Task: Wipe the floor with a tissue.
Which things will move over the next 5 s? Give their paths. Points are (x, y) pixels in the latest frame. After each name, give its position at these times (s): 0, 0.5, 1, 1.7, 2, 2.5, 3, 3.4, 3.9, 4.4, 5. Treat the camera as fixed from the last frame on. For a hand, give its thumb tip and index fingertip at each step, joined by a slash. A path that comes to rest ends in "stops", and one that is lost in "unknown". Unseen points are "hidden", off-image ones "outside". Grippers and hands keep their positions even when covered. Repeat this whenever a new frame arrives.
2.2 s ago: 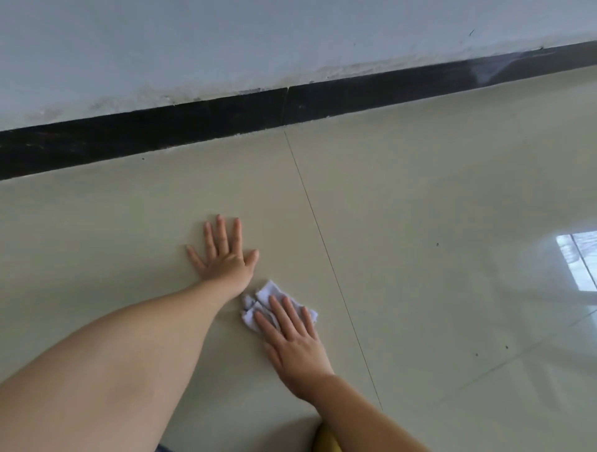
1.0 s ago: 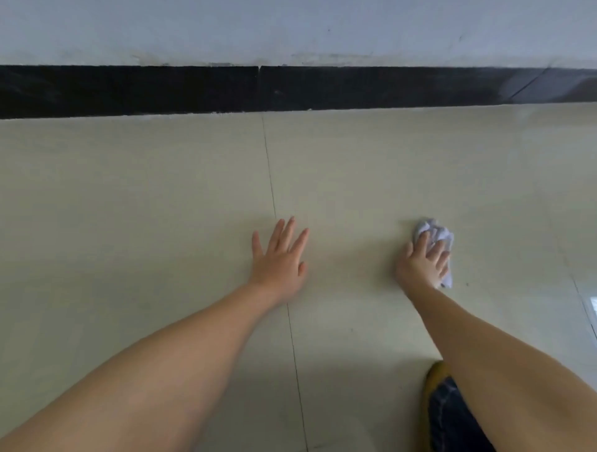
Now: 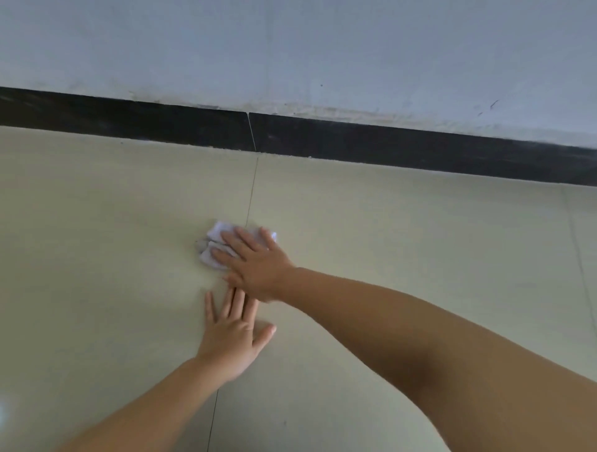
white tissue: (231, 245) (405, 193) (365, 196) (495, 298) (320, 330) outside (547, 286) (468, 234) (594, 224) outside (528, 283)
left hand: (272, 319)/(250, 298) (272, 309)/(254, 277) (235, 295)/(229, 267) (293, 295)/(288, 268) (288, 290)/(287, 272) (423, 317)/(421, 282) (422, 280)/(412, 244) (462, 300)/(430, 240) (462, 305)/(429, 239) (458, 306)/(428, 243) (462, 303)/(429, 242)
right hand: (227, 274)/(216, 247) (375, 200)/(398, 187) (350, 210)/(349, 187) (462, 299)/(481, 278) (300, 372)/(303, 337) (561, 367)/(585, 355) (522, 302)/(523, 275) (457, 252)/(448, 226) (561, 223)/(573, 211) outside (500, 290)/(507, 268)

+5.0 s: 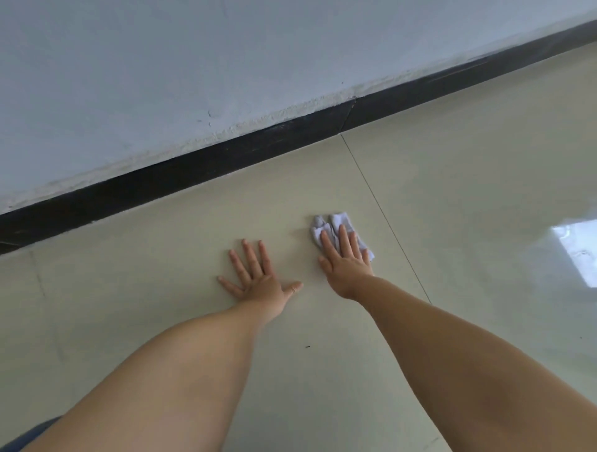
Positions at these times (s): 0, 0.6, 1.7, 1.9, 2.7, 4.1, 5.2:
white tissue: (340, 237) (301, 385) (352, 185) (350, 173) (488, 115) (517, 162) (435, 139)
left hand: (302, 279)/(256, 242) (287, 267)/(257, 241) (346, 282)/(323, 263) (348, 285)/(326, 271) (404, 250)/(372, 228) (396, 223)/(369, 224) (466, 203)/(437, 167)
right hand: (321, 255)/(324, 230) (314, 419)/(298, 395) (359, 210)/(338, 189) (357, 193)/(337, 177) (473, 121)/(475, 108) (500, 172)/(504, 154) (440, 152)/(422, 139)

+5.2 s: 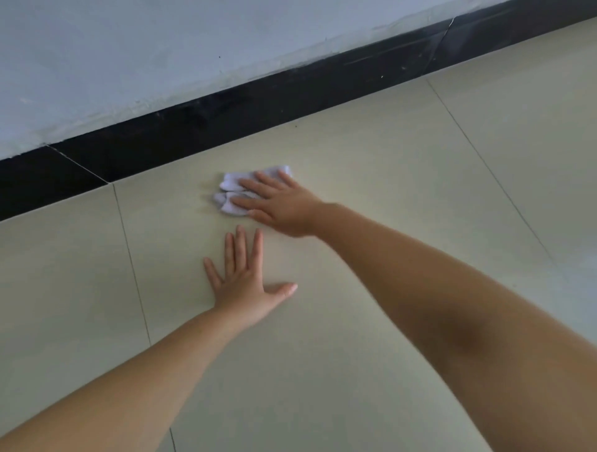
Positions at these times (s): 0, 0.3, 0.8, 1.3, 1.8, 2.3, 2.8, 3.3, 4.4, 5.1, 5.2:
white tissue: (249, 189) (422, 126) (447, 112) (309, 213) (335, 227) (547, 202) (405, 263) (313, 320) (263, 227) (61, 299) (38, 247)
left hand: (294, 281)/(254, 227) (296, 285)/(255, 230) (294, 285)/(249, 232) (295, 284)/(256, 232) (295, 282)/(257, 229) (296, 286)/(257, 229) (266, 260)/(251, 232) (207, 307)/(205, 282) (48, 396)/(68, 371) outside outside
right hand: (251, 208)/(235, 188) (396, 138)/(409, 120) (429, 122)/(430, 107) (315, 238)/(300, 217) (316, 259)/(320, 234) (518, 203)/(529, 189) (387, 293)/(386, 261) (277, 361)/(297, 323) (254, 253)/(251, 222) (99, 303)/(52, 309) (73, 265)/(16, 251)

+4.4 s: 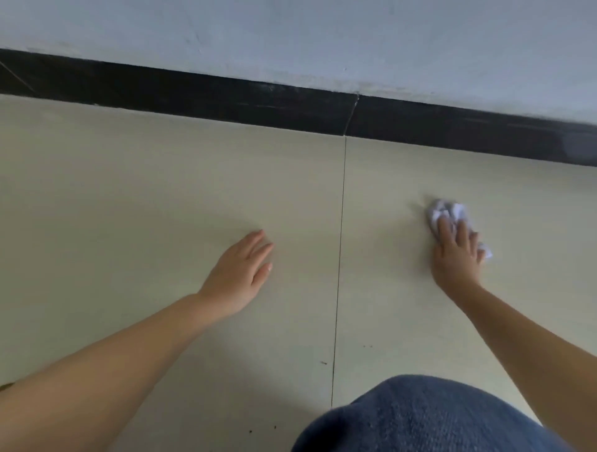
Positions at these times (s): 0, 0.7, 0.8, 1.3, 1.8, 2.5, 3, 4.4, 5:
white tissue: (454, 226) (286, 202) (286, 157) (287, 267) (374, 221) hidden hidden hidden hidden
left hand: (268, 264)/(265, 254) (179, 268)/(179, 250) (178, 267)/(179, 250) (210, 256)/(213, 237) (254, 226)/(258, 205) unknown
right hand: (437, 242)/(439, 217) (312, 219)/(274, 205) (299, 182)/(270, 152) (316, 276)/(287, 275) (395, 236)/(377, 209) unknown

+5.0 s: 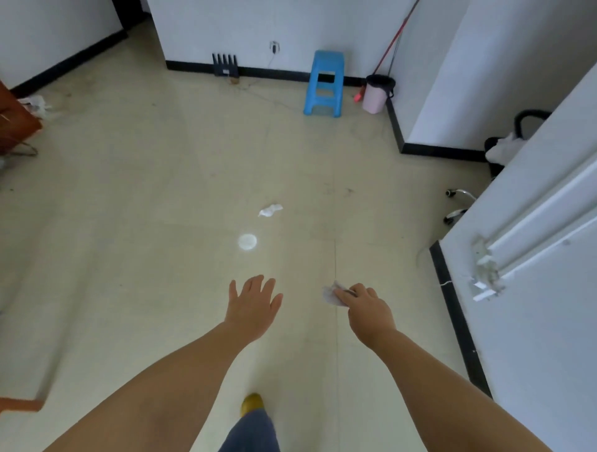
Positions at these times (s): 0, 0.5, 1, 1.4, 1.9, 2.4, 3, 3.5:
white tissue: (337, 294) (339, 162) (363, 110) (359, 74) (362, 44) (352, 36) (337, 50) (333, 61)
left hand: (277, 292)/(272, 275) (294, 158)/(289, 155) (332, 96)/(328, 98) (330, 68)/(327, 68) (337, 40)/(335, 40) (332, 31)/(328, 34) (325, 48)/(323, 50) (324, 64)/(323, 62)
right hand: (358, 307)/(334, 284) (351, 169)/(340, 157) (373, 113)/(364, 107) (367, 76)/(359, 70) (369, 47)/(363, 42) (357, 37)/(353, 35) (341, 50)/(338, 50) (332, 65)/(332, 62)

